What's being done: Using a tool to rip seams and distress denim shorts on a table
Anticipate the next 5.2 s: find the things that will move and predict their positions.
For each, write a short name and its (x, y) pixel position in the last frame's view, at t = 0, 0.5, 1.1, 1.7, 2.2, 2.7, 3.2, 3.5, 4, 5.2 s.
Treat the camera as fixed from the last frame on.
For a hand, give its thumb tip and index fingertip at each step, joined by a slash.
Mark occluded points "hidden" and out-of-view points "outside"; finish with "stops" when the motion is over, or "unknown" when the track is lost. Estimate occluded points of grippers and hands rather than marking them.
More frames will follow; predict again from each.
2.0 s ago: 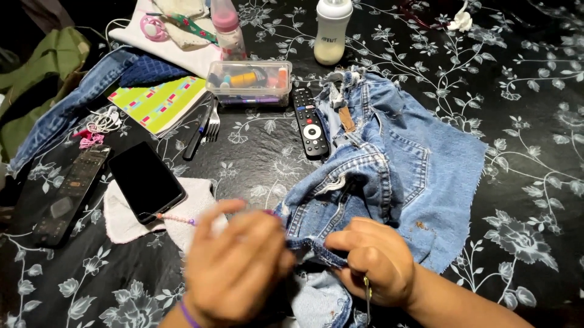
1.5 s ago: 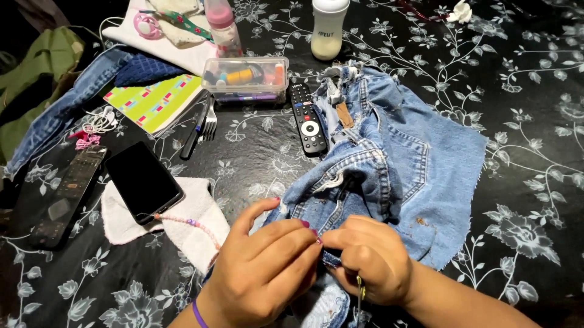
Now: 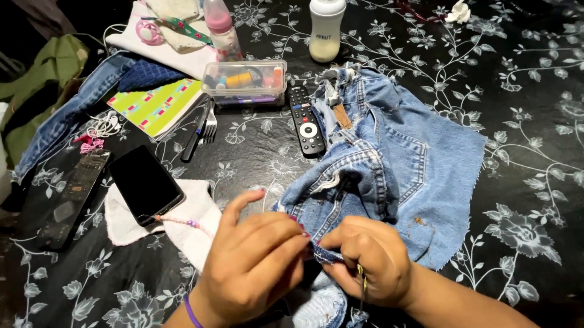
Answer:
light blue denim shorts: (365, 185) (360, 186) (358, 187) (357, 186) (357, 185) (356, 186) (357, 185) (354, 181) (351, 177) (347, 183)
yellow thread snips: (361, 279) (354, 282) (365, 269) (366, 269) (368, 251) (381, 235) (382, 197) (375, 191) (367, 211) (352, 230)
left hand: (306, 255)/(303, 243) (308, 259)/(307, 249) (291, 232)/(287, 237) (298, 246)/(293, 240) (266, 227)/(263, 230) (297, 239)/(295, 228) (310, 246)/(309, 242) (313, 252)/(316, 242) (312, 250)/(317, 239) (312, 258)/(318, 246)
right hand: (326, 260)/(354, 263) (322, 262)/(343, 263) (321, 258)/(354, 258) (321, 258)/(353, 259) (319, 255)/(359, 249) (338, 231)/(369, 234) (336, 226)/(366, 209) (336, 223)/(362, 207) (324, 230)/(353, 223) (352, 231)/(355, 237)

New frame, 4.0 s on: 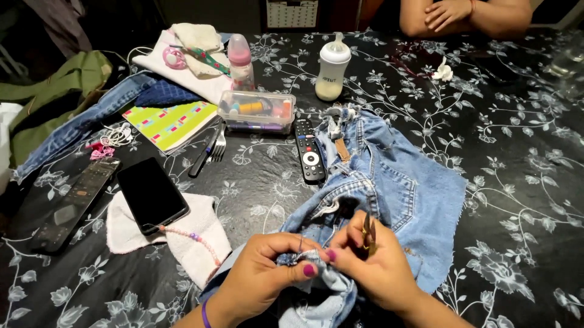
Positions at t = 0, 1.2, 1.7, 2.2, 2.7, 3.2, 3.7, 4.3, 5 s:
yellow thread snips: (369, 237) (354, 253) (362, 250) (376, 229) (353, 252) (368, 263) (365, 276) (361, 274) (373, 260)
left hand: (317, 268)/(322, 259) (314, 278)/(320, 267) (319, 280)/(321, 265) (318, 280)/(323, 263) (321, 285)/(323, 263) stops
right hand: (328, 251)/(354, 247) (354, 254)/(355, 261) (330, 270)/(332, 256) (350, 237)/(358, 242) (330, 265)/(332, 262) (334, 261)/(363, 262) (332, 264)/(365, 269) (336, 260)/(359, 266) (350, 244)/(373, 255)

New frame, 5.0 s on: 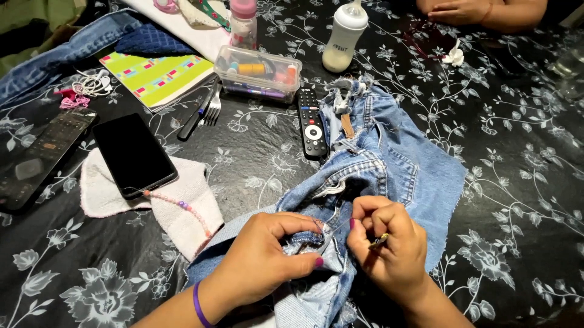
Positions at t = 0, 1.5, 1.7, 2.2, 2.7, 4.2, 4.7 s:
light blue denim shorts: (359, 190) (359, 188) (358, 188) (357, 186) (357, 187) (354, 193) (347, 194)
yellow thread snips: (379, 241) (421, 222) (440, 213) (414, 216) (405, 233) (326, 256) (359, 223)
left hand: (322, 262)/(326, 235) (292, 203)/(275, 233) (284, 194)/(266, 224) (276, 187)/(270, 209) (296, 204)/(294, 216) (275, 199)/(279, 206) (295, 228)/(295, 230)
right hand: (355, 223)/(380, 236) (369, 221)/(396, 225) (387, 221)/(411, 220) (370, 205)/(405, 221) (351, 239)/(389, 238) (319, 266)/(322, 243) (346, 239)/(351, 206)

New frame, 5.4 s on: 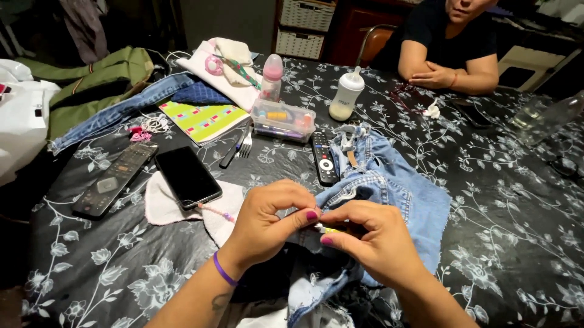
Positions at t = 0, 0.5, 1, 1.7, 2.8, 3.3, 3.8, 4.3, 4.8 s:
light blue denim shorts: (360, 206) (363, 205) (374, 209) (373, 213) (371, 202) (369, 198) (367, 200) (362, 197) (354, 199)
yellow thread snips: (330, 231) (363, 222) (392, 240) (381, 232) (377, 217) (389, 221) (352, 205) (377, 242) (373, 243)
left hand: (317, 211)/(315, 219) (283, 176)/(285, 180) (334, 242)/(333, 226) (326, 225)/(317, 226) (323, 221)/(324, 220) (333, 236)/(332, 235) (335, 241)/(327, 243) (334, 249)/(335, 232) (330, 251)/(334, 243)
right hand: (321, 237)/(321, 223) (349, 230)/(348, 211) (352, 257)/(368, 247) (379, 273)/(384, 251) (345, 228)/(370, 220) (350, 227)/(380, 230) (332, 238)/(346, 217) (340, 229)/(369, 239) (352, 222)/(363, 233)

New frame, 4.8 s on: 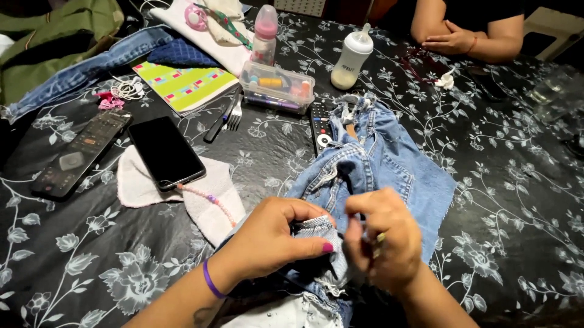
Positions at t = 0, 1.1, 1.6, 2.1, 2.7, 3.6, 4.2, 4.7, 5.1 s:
yellow thread snips: (379, 243) (392, 225) (364, 248) (364, 252) (363, 253) (365, 250) (426, 175) (404, 210) (380, 221)
left hand: (328, 246)/(332, 236) (330, 250)/(329, 242) (330, 253)/(333, 241) (330, 253)/(332, 239) (329, 252)/(333, 239) (331, 251)/(333, 236) (330, 255)/(331, 240) stops
right hand: (355, 216)/(368, 231) (366, 207)/(379, 231) (339, 233)/(358, 239) (338, 234)/(351, 231) (337, 236)/(357, 236) (346, 228)/(363, 238) (412, 175)/(417, 170) (360, 217)/(393, 218) (335, 225)/(375, 229)

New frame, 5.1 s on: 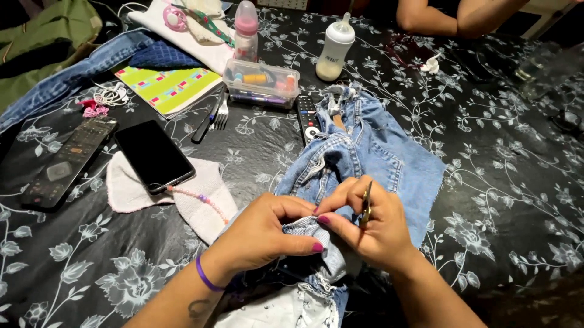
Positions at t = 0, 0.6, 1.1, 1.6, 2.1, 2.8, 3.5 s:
yellow thread snips: (366, 206) (380, 216) (357, 236) (404, 212) (461, 172) (486, 152) (383, 237)
left hand: (321, 247)/(326, 229) (321, 248)/(327, 229) (322, 252)/(329, 228) (322, 248)/(327, 230) (320, 250)/(327, 230) (314, 243)/(321, 227) (315, 224)/(315, 231)
right hand: (323, 213)/(361, 214) (335, 219)/(371, 221) (331, 221)/(346, 220) (366, 202)/(390, 213) (431, 160)/(451, 171) (470, 163)/(477, 157) (339, 227)/(375, 236)

